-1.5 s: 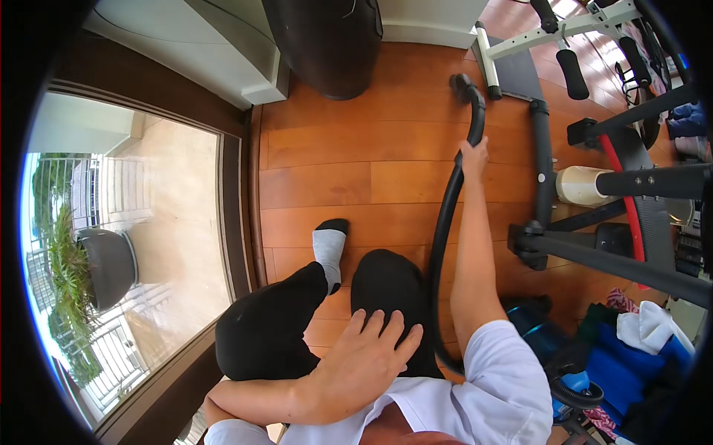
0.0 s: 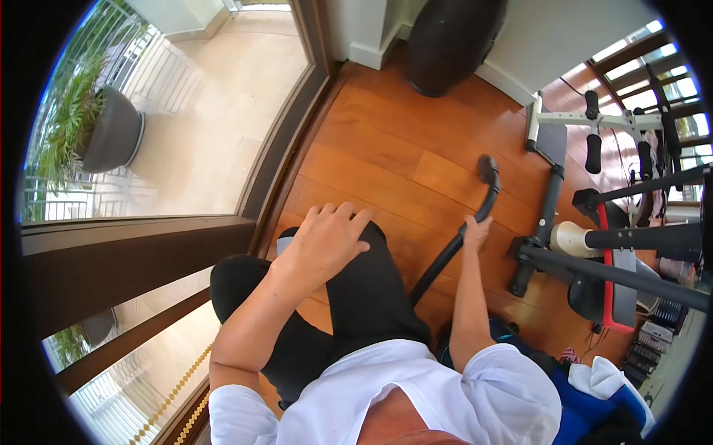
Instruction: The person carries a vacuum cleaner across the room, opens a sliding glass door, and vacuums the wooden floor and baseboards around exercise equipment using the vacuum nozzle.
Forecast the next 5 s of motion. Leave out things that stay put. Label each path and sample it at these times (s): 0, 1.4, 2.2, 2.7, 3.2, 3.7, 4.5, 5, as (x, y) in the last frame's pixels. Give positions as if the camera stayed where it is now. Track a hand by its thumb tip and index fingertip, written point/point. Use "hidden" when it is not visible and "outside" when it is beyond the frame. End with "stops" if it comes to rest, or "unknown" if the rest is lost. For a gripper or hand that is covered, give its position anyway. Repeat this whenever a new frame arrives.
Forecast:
black vacuum hose with brush nozzle: (489, 201) (344, 193) (459, 237) (472, 227) (502, 226) (503, 246) (531, 216) (445, 206)
left hand: (367, 250)/(368, 217) (339, 279)/(334, 255) (319, 259)/(319, 229) (359, 241)/(361, 215) (369, 235)/(372, 212) (359, 244)/(359, 219) (349, 248)/(351, 224) (269, 219)/(262, 182)
right hand: (468, 216)/(477, 216) (357, 229)/(366, 212) (446, 263)/(455, 257) (459, 250)/(469, 244) (482, 238)/(493, 240) (479, 254)/(489, 257) (509, 217)/(514, 225) (424, 235)/(440, 229)

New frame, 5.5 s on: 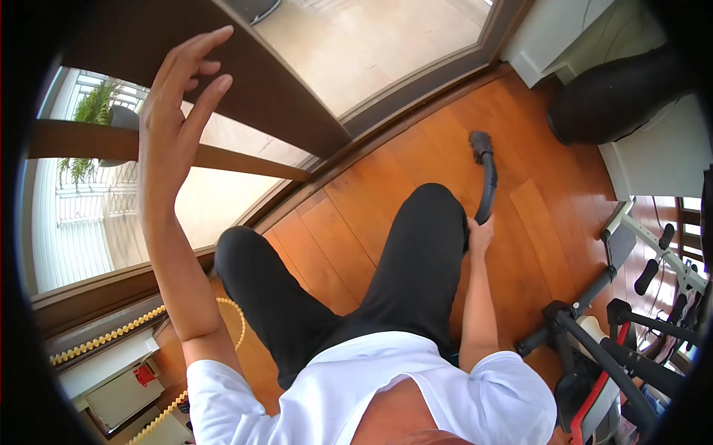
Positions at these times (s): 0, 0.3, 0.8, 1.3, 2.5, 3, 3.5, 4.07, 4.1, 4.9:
black vacuum hose with brush nozzle: (489, 191) (455, 190) (405, 272) (420, 306) (368, 311) (360, 335) (361, 342) (349, 312) (353, 319) (304, 294)
yellow beaded blind cord: (139, 362) (139, 362) (139, 362) (127, 285) (165, 220) hidden hidden (372, 273) stops
left hand: (223, 76)/(231, 38) (203, 99)/(203, 74) (191, 123)/(189, 111) (185, 143)/(181, 127) (223, 207)/(219, 192) (291, 370)/(300, 373) (292, 385)/(297, 385) (286, 385)/(289, 383) (285, 385)/(289, 382) (290, 386)/(301, 387)
right hand: (469, 216)/(483, 214) (437, 218)/(455, 212) (391, 303)/(407, 291) (399, 332)/(416, 317) (356, 336)/(373, 328) (353, 361)/(368, 349) (355, 364)/(364, 357) (347, 339)/(357, 333) (349, 343)/(358, 337) (309, 315)/(315, 304)

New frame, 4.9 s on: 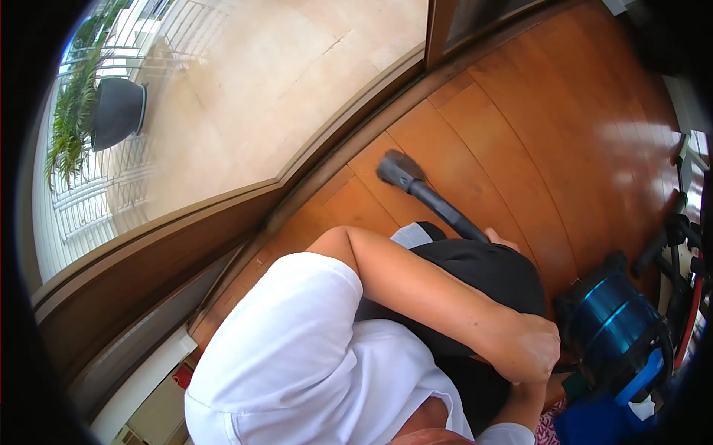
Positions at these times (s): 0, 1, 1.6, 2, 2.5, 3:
black vacuum hose with brush nozzle: (459, 222) (514, 149) (524, 144) (581, 270) (521, 216) (543, 169)
left hand: (527, 371)/(534, 364) (529, 370)/(524, 369) (524, 364)/(525, 367) (521, 378)/(534, 369) (518, 377)/(538, 374) (521, 388)/(540, 380)
right hand: (475, 253)/(477, 234) (513, 186)/(523, 173) (528, 186)/(539, 174) (554, 285)/(565, 280) (507, 253)/(522, 246) (536, 198)/(549, 194)

